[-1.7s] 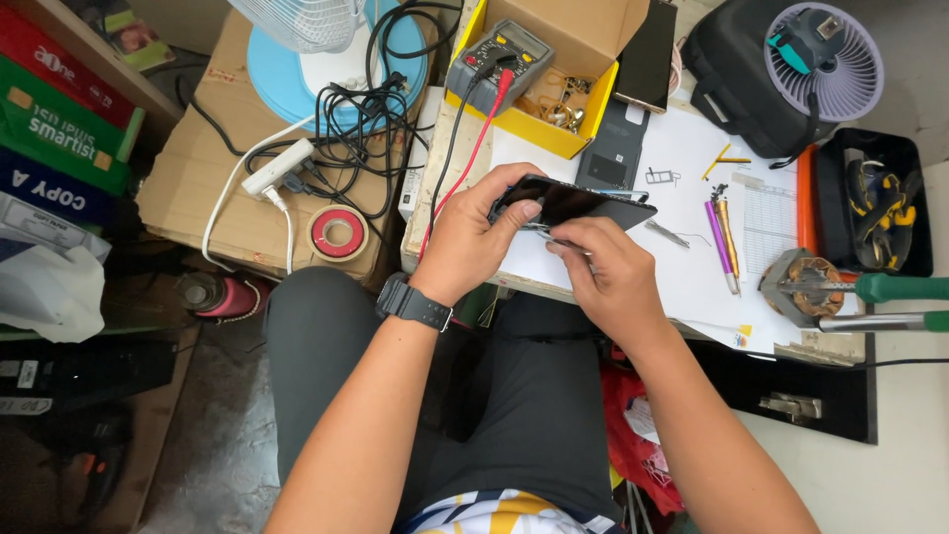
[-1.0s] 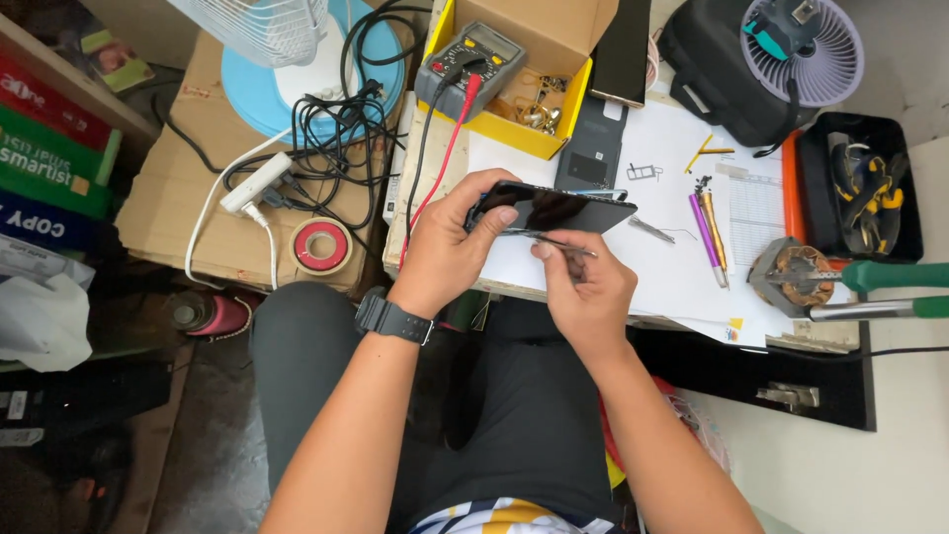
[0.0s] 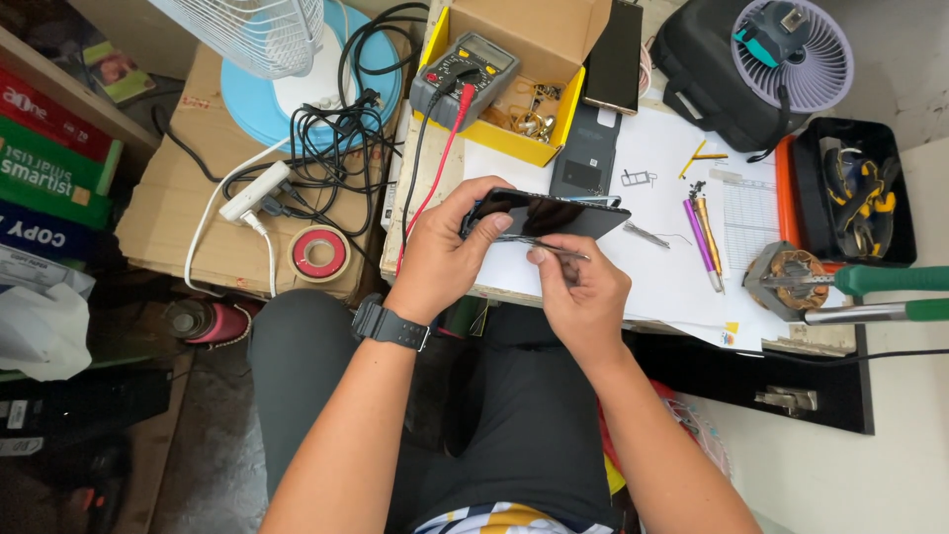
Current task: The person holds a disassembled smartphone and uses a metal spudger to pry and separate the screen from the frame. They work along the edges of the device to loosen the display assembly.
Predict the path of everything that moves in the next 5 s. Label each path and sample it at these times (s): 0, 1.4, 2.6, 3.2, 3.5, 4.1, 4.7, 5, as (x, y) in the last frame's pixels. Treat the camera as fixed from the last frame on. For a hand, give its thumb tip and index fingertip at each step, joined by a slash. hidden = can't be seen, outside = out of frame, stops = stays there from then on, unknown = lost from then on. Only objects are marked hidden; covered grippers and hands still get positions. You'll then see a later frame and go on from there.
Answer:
disassembled black smartphone: (544, 218) (546, 222) (555, 184) (612, 105) (609, 107) (568, 158) (547, 196) (548, 210)
metal tweezers: (558, 251) (551, 250) (604, 261) (683, 273) (686, 275) (680, 262) (709, 252) (717, 237)
left hand: (505, 212)/(511, 184) (507, 222)/(514, 197) (493, 173)/(492, 141) (531, 84)/(534, 52) (528, 78)/(533, 47) (502, 151)/(491, 106) (495, 193)/(493, 163) (495, 201)/(497, 172)
right hand: (546, 250)/(546, 241) (541, 248)/(540, 240) (585, 260)/(596, 252) (661, 271)/(673, 260) (658, 273)/(670, 261) (658, 259)/(664, 252) (702, 250)/(705, 244) (702, 235)/(707, 228)

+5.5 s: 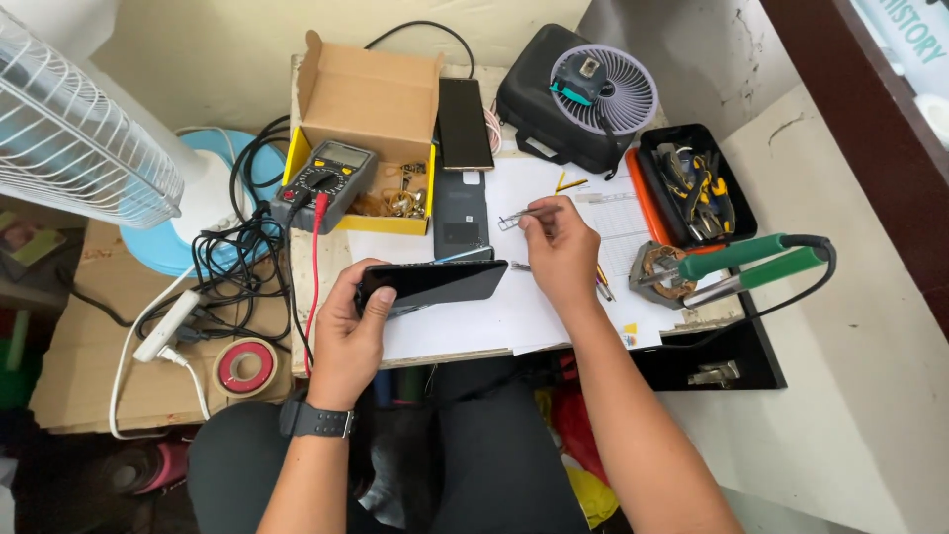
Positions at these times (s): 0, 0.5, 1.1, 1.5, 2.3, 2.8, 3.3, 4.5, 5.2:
metal tweezers: (534, 212) (533, 214) (582, 254) (524, 287) (516, 284) (554, 280) (532, 265) (531, 251) (524, 317)
left hand: (386, 285)/(383, 262) (384, 286)/(383, 261) (381, 283)/(376, 257) (386, 285)/(384, 261) (389, 287)/(388, 264) (390, 286)/(387, 263) (388, 287)/(386, 263) (405, 294)/(400, 279) (394, 292)/(393, 279)
right hand: (530, 218)/(534, 211) (525, 220)/(530, 214) (565, 258)/(571, 252) (507, 301)/(512, 293) (503, 298)/(507, 289) (546, 287)/(544, 277) (502, 277)/(503, 260) (495, 252)/(492, 243) (529, 309)/(514, 304)

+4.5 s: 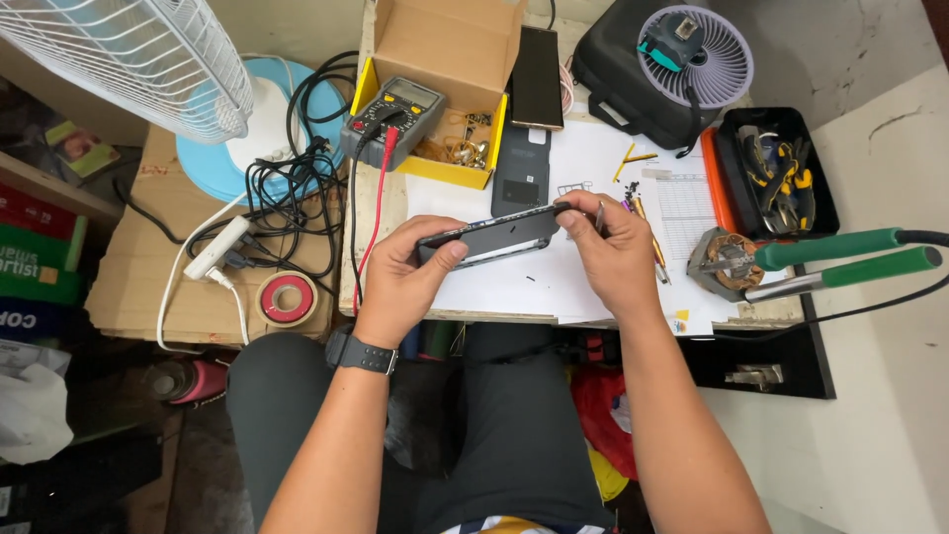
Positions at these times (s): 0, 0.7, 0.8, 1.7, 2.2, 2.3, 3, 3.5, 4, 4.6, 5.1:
metal tweezers: (599, 217) (580, 284) (577, 293) (594, 290) (573, 299) (572, 299) (568, 302) (584, 284) (527, 262) (531, 286) (524, 289)
tiny black phone part: (529, 277) (529, 277) (529, 277) (529, 277) (529, 277) (529, 277) (528, 280) (532, 281) (490, 280) stops
right hand: (560, 213)/(559, 203) (587, 277)/(573, 269) (557, 294)/(552, 288) (572, 296)/(592, 281) (552, 294)/(566, 291) (552, 293)/(566, 290) (549, 294)/(562, 294) (558, 285)/(572, 279) (513, 269)/(515, 260) (515, 287)/(521, 280) (509, 290)/(514, 282)

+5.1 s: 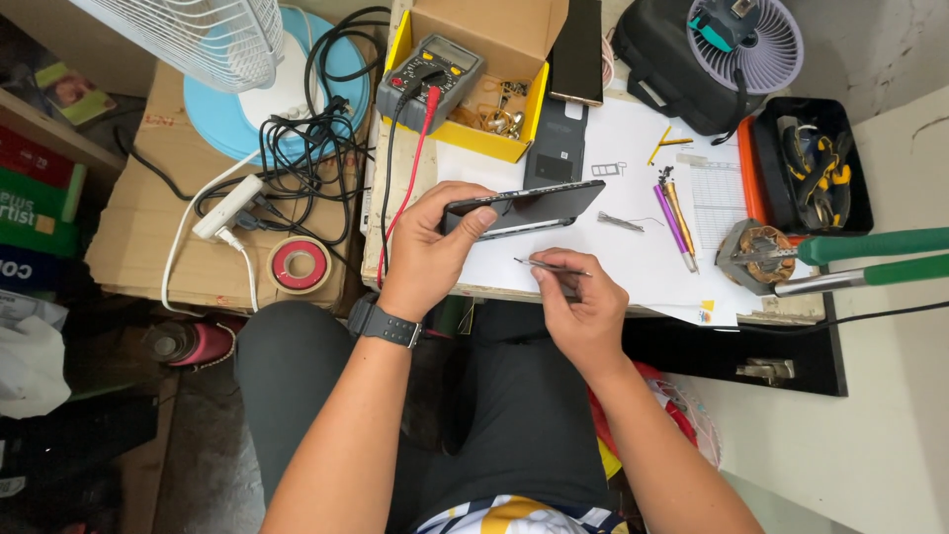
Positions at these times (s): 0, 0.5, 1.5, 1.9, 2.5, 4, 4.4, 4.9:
metal tweezers: (556, 267) (580, 244) (542, 247) (541, 246) (537, 249) (547, 241) stops
right hand: (540, 267)/(547, 260) (553, 252)/(563, 242) (522, 245)/(520, 239) (526, 243)/(521, 239) (526, 244)/(518, 237) (531, 243)/(533, 237) stops

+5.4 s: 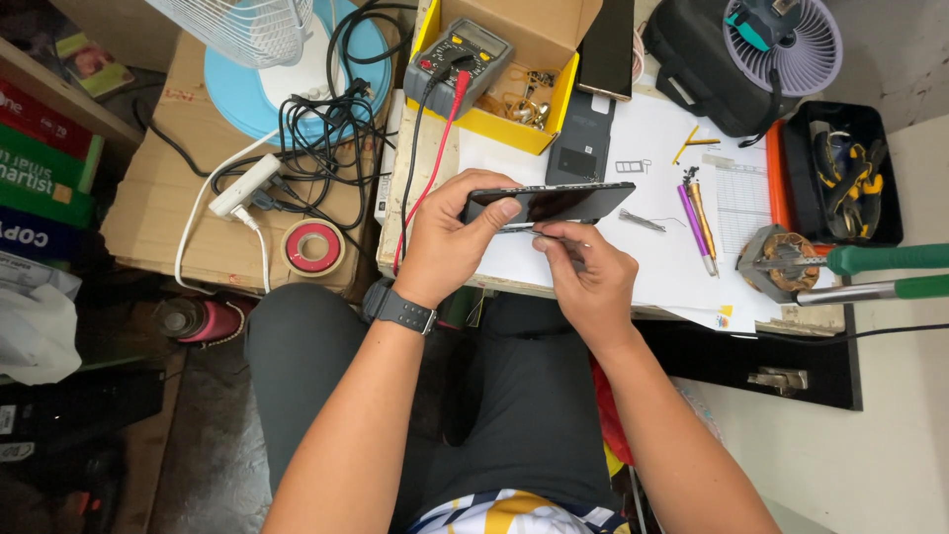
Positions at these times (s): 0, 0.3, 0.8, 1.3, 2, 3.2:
metal tweezers: (562, 239) (559, 241) (560, 242) (561, 243) (580, 245) (570, 243)

